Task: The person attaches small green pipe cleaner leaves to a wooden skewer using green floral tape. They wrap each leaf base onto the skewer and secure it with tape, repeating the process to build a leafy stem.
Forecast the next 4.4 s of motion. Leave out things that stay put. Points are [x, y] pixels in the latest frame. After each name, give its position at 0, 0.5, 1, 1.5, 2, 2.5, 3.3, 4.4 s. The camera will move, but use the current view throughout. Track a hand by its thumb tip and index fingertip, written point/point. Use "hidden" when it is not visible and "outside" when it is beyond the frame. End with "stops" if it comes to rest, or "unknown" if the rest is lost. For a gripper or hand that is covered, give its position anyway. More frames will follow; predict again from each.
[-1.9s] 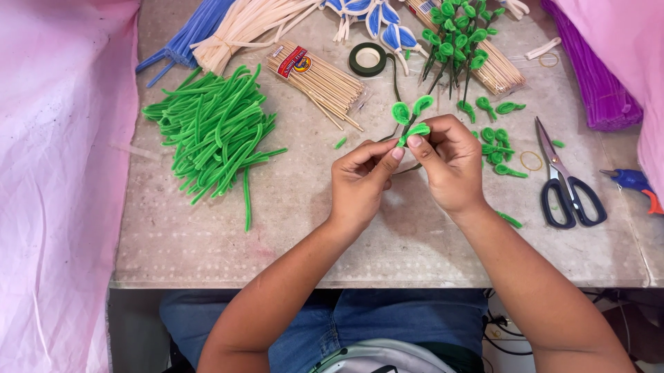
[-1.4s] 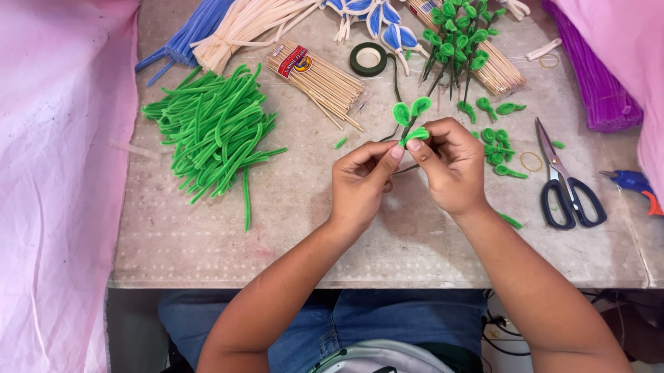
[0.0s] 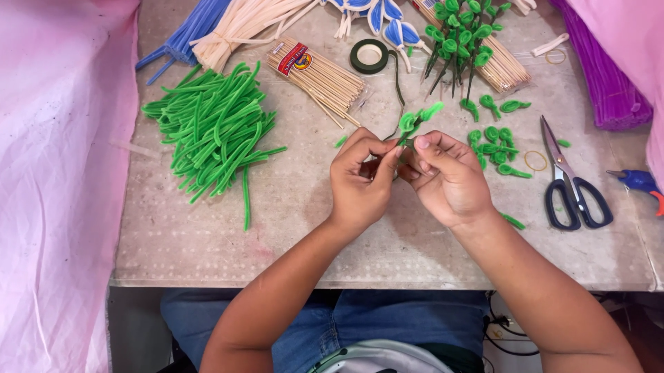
wooden skewer with green leaves: [403, 140] [408, 141] [402, 162] [405, 150] [396, 139] [408, 145] [407, 145] [403, 137]
dark green floral tape strip: [399, 93] [402, 104] stops
left hand: [398, 145]/[397, 142] [394, 143]/[396, 153] [383, 152]/[400, 166] [396, 160]/[405, 166] [385, 147]/[387, 138] [394, 155]/[405, 160] [399, 157]/[405, 158] [388, 144]/[393, 153]
right hand: [417, 140]/[420, 144] [405, 140]/[410, 157] [405, 154]/[406, 150] [403, 156]/[411, 157] [394, 146]/[393, 142] [408, 142]/[402, 138] [411, 148]/[415, 152] [395, 142]/[398, 147]

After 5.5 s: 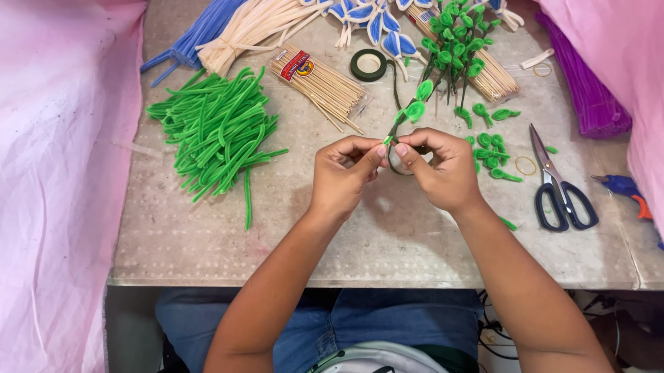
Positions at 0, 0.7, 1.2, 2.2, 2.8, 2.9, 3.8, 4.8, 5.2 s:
dark green floral tape strip: [396, 102] [400, 108] [402, 107] [399, 121] [402, 124] [403, 124] [404, 126] [400, 113] [400, 109]
left hand: [384, 147]/[385, 142] [395, 152]/[385, 146] [384, 158]/[388, 155] [374, 148]/[383, 149] [375, 148]/[372, 143] [375, 150]/[372, 144] [377, 151]/[370, 145] [386, 154]/[388, 147] [383, 154]/[384, 147]

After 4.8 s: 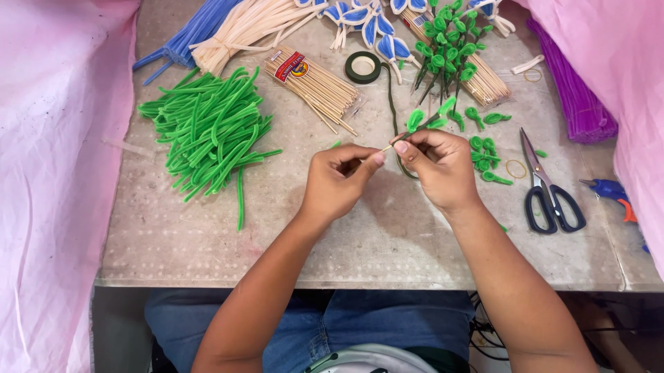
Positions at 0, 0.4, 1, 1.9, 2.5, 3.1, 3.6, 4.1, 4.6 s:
wooden skewer with green leaves: [396, 140] [392, 136] [392, 138] [391, 136] [350, 112] [316, 104] [330, 107] [347, 117] [371, 130]
dark green floral tape strip: [394, 116] [394, 112] [395, 111] [399, 115] [386, 140] [393, 167] stops
small green pipe cleaner leaf: [480, 157] [480, 157] [480, 157] [480, 157] [480, 157] [480, 157] [480, 158] [462, 126] [423, 137]
left hand: [380, 156]/[382, 149] [377, 157]/[378, 149] [382, 159]/[371, 158] [381, 155]/[385, 162] [346, 130]/[355, 133] [320, 116]/[325, 108] [332, 122]/[338, 115] [348, 132]/[353, 135] [378, 155]/[378, 147]
right hand: [397, 144]/[399, 143] [395, 141]/[393, 139] [380, 148]/[377, 147] [385, 147]/[380, 150] [386, 145]/[382, 140] [401, 153]/[395, 142] [494, 170]/[476, 154] [462, 142]/[468, 116] [418, 149]/[423, 138]

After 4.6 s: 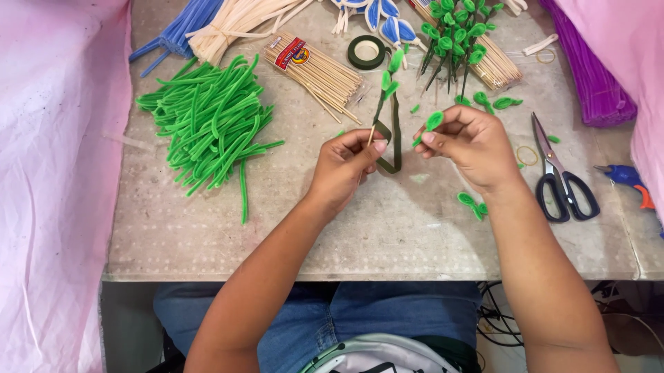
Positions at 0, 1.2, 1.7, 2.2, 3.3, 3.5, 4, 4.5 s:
wooden skewer with green leaves: [376, 118] [377, 124] [395, 128] stops
dark green floral tape strip: [397, 161] [397, 161] [397, 161] [397, 161] [399, 105] [397, 105] [399, 104] [393, 101]
small green pipe cleaner leaf: [431, 125] [400, 137] [405, 128] [402, 129] [385, 136] [380, 142] [383, 139] [386, 134]
left hand: [383, 144]/[383, 136] [385, 146]/[387, 153] [394, 151]/[401, 152] [386, 143]/[401, 161] [393, 146]/[401, 161] [389, 144]/[400, 157] [385, 147]/[392, 157] [381, 143]/[393, 161]
right hand: [425, 137]/[430, 126] [402, 139]/[402, 138] [407, 126]/[404, 125] [405, 130]/[401, 130] [396, 133]/[400, 133] [392, 137]/[396, 137] [395, 141]/[395, 142] [388, 142]/[390, 139]

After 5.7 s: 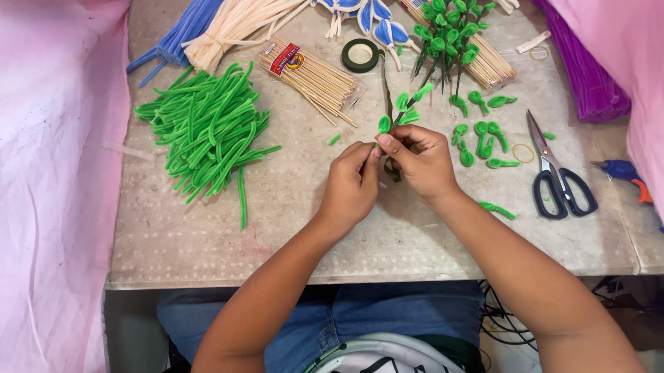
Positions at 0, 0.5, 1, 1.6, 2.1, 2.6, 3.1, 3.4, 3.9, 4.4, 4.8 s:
dark green floral tape strip: [388, 104] [389, 118] [389, 105] [388, 99] [388, 103] [386, 108] stops
small green pipe cleaner leaf: [384, 125] [376, 124] [381, 125] [385, 118] [393, 121] [400, 131] [394, 128] [404, 133] [399, 130] [398, 126] [396, 132]
left hand: [373, 148]/[386, 158] [367, 144]/[383, 152] [373, 141]/[384, 151] [375, 140]/[383, 147] [379, 142]/[392, 156] [385, 148]/[390, 163] [371, 138]/[376, 143] [380, 143]/[379, 140] [379, 149]/[379, 162] [377, 144]/[376, 156] [385, 158]/[381, 168]
right hand: [378, 138]/[380, 142] [376, 142]/[377, 143] [386, 135]/[384, 133] [379, 135]/[387, 130] [391, 134]/[395, 135] [396, 142]/[403, 144] [380, 139]/[382, 145] [381, 140]/[388, 149] [387, 140]/[387, 142] [386, 139]/[385, 145] [384, 145]/[382, 146]

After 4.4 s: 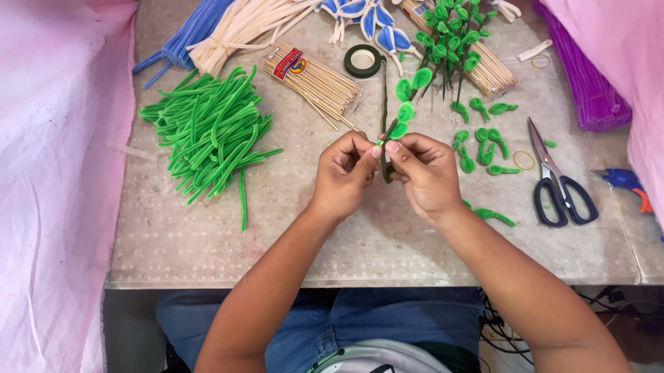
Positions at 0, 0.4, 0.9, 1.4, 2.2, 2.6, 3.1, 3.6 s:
wooden skewer with green leaves: [390, 130] [400, 139] [390, 127] [398, 134] [385, 129] [407, 123] stops
small green pipe cleaner leaf: [398, 131] [397, 137] [385, 127] [403, 135] [387, 117] [422, 111] [414, 108] [411, 114]
left hand: [378, 148]/[377, 160] [386, 162]/[382, 172] [378, 151]/[375, 160] [388, 157]/[390, 161] [375, 146]/[376, 146] [387, 153]/[396, 163] [389, 154]/[392, 153] [389, 161]/[386, 170]
right hand: [386, 144]/[386, 150] [384, 150]/[383, 150] [383, 150]/[388, 156] [386, 146]/[387, 153] [378, 146]/[379, 145] [404, 130]/[393, 134] [398, 135]/[386, 132] [399, 138]/[382, 138]

